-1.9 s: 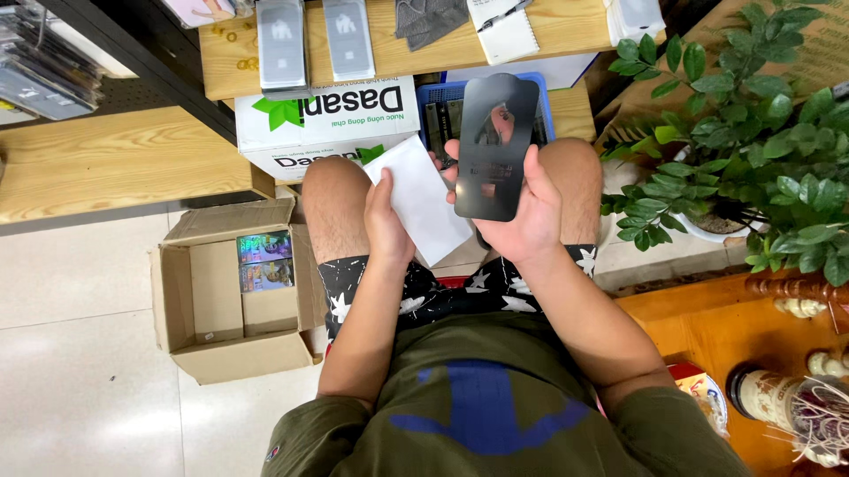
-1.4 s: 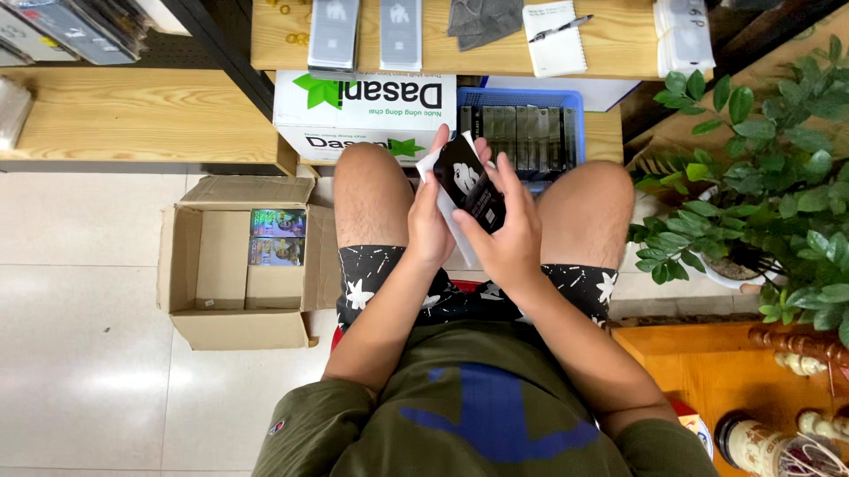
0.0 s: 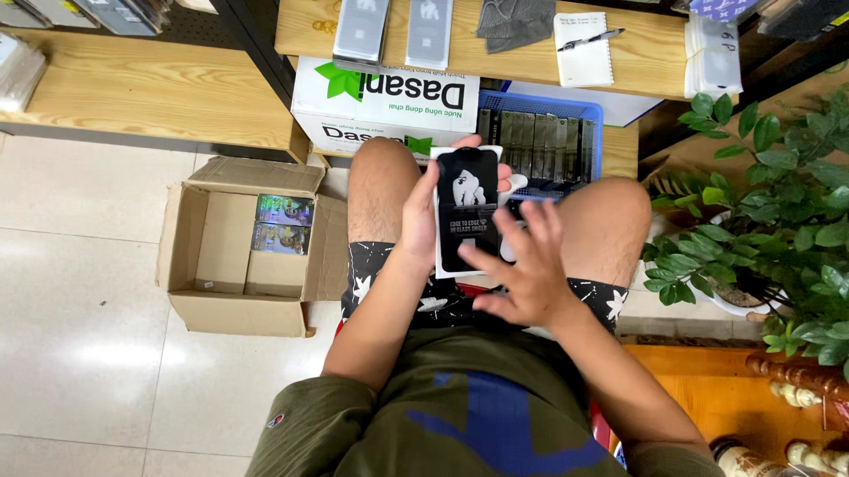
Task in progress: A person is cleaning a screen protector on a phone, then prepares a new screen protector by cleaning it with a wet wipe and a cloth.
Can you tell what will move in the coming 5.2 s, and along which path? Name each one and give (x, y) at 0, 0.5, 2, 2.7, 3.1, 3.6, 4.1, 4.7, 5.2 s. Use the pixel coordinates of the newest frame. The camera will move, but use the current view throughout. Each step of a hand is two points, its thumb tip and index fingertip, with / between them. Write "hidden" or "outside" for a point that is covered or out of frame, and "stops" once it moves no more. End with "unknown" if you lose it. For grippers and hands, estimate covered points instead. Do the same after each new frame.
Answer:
black screen protector with gorilla print: (468, 211) (482, 223) (488, 230) (477, 229) (458, 215) (469, 219) (466, 202) (483, 208) (487, 203)
white paper sleeve: (466, 212) (479, 225) (483, 231) (472, 228) (450, 214) (465, 216) (460, 205) (477, 213) (482, 211)
white wet wipe: hidden hidden hidden (509, 174) (504, 206) (473, 193) (477, 215) (491, 179) (492, 208)
left hand: (431, 162)/(477, 141) (452, 169)/(500, 149) (444, 185)/(481, 180) (425, 165)/(501, 155) (413, 150)/(475, 139) (443, 145)/(490, 145) (432, 163)/(494, 150) (457, 166)/(510, 167) (466, 171)/(510, 172)
right hand: (474, 312)/(460, 254) (455, 272)/(457, 200) (473, 259)/(462, 197) (564, 192)/(550, 140) (505, 211)/(506, 207) (471, 226)/(473, 218) (459, 262)/(465, 225) (458, 245)/(478, 182) (460, 244)/(478, 206)

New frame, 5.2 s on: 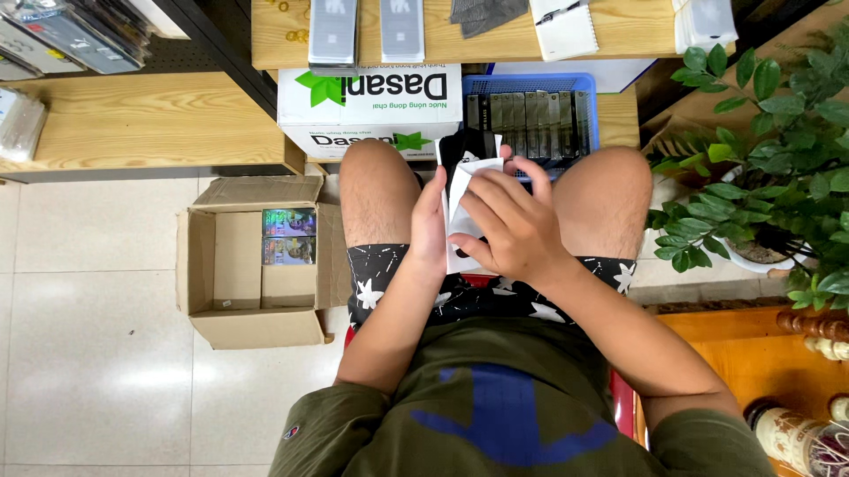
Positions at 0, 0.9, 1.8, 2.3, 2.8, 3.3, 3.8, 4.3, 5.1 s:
black screen protector with gorilla print: (471, 193) (456, 179) (432, 169) (451, 176) (439, 172) (445, 179) (447, 179) (448, 176) (437, 178)
white paper sleeve: (467, 203) (454, 191) (429, 182) (448, 189) (436, 185) (442, 188) (445, 187) (441, 185) (428, 186)
white wet wipe: (474, 199) (465, 222) (451, 223) (453, 232) (447, 242) (447, 233) (450, 218) stops
left hand: (445, 164)/(490, 159) (423, 164)/(481, 148) (394, 157)/(447, 130) (407, 153)/(469, 133) (399, 154)/(450, 124) (405, 159)/(448, 125) (414, 157)/(454, 129) (419, 157)/(457, 123) (393, 149)/(447, 125)
right hand: (446, 239)/(461, 198) (459, 283)/(452, 209) (448, 292)/(444, 219) (444, 300)/(435, 226) (440, 303)/(432, 235) (438, 301)/(435, 225) (437, 288)/(446, 206) (442, 291)/(442, 213) (458, 286)/(458, 213)

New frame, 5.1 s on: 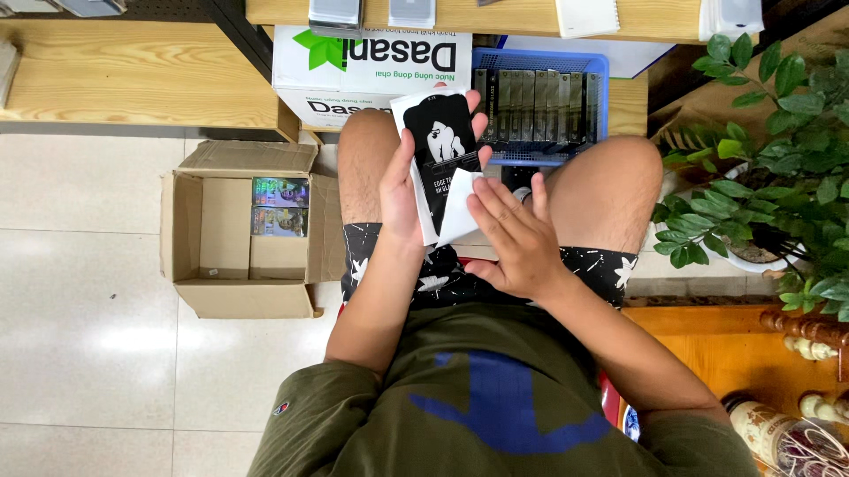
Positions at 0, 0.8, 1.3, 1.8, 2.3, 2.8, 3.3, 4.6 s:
black screen protector with gorilla print: (447, 159) (464, 170) (464, 170) (472, 183) (480, 186) hidden hidden (494, 162)
white paper sleeve: (436, 167) (460, 174) (458, 173) (468, 181) (476, 183) (476, 185) (479, 185) (491, 157)
white wet wipe: (462, 207) (455, 218) (464, 194) (465, 171) (468, 162) (478, 159) (482, 156) (485, 177)
left hand: (402, 125)/(461, 102) (431, 147)/(464, 99) (429, 145)/(463, 98) (418, 131)/(490, 111) (439, 150)/(483, 137) (441, 152)/(498, 158) (454, 151)/(492, 151) (452, 155)/(485, 156)
right hand: (462, 274)/(466, 198) (439, 291)/(438, 209) (449, 263)/(460, 178) (440, 237)/(448, 154) (441, 236)/(454, 147) (460, 234)/(472, 144) (457, 228)/(472, 145) (459, 231)/(467, 160)

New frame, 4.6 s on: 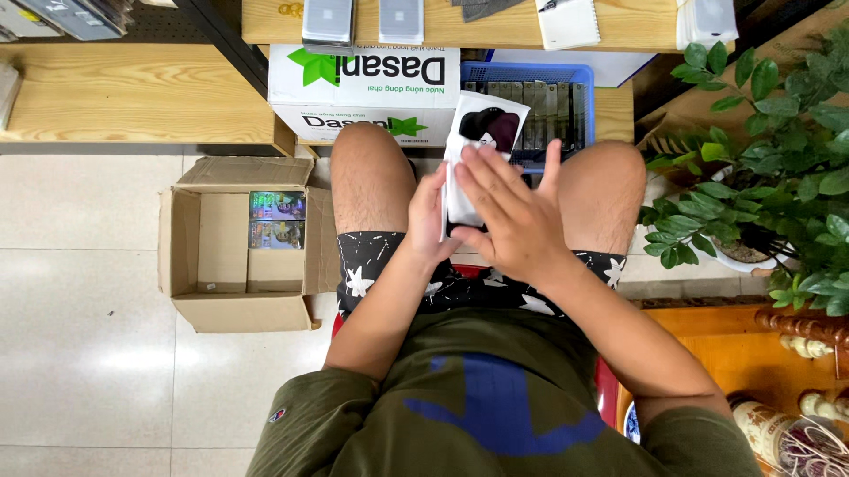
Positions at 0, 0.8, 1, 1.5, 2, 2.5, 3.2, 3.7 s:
black screen protector with gorilla print: (480, 168) (455, 166) (453, 164) (442, 159) (450, 163) (443, 162) (469, 164) (484, 179)
white paper sleeve: (478, 163) (456, 156) (454, 154) (439, 149) (447, 156) (441, 158) (470, 161) (480, 182)
white wet wipe: (471, 182) (454, 226) (450, 229) (449, 219) (446, 221) (446, 229) (461, 178) (486, 139)
left hand: (440, 163)/(472, 163) (421, 141)/(484, 139) (421, 148)/(484, 144) (406, 148)/(467, 124) (422, 156)/(467, 127) (415, 158)/(455, 130) (435, 169)/(466, 135) (457, 168)/(483, 139)
right hand: (447, 235)/(453, 166) (429, 289)/(431, 223) (437, 293)/(436, 237) (449, 281)/(451, 219) (434, 283)/(440, 217) (438, 297)/(436, 230) (459, 253)/(453, 171) (468, 219)/(472, 133)

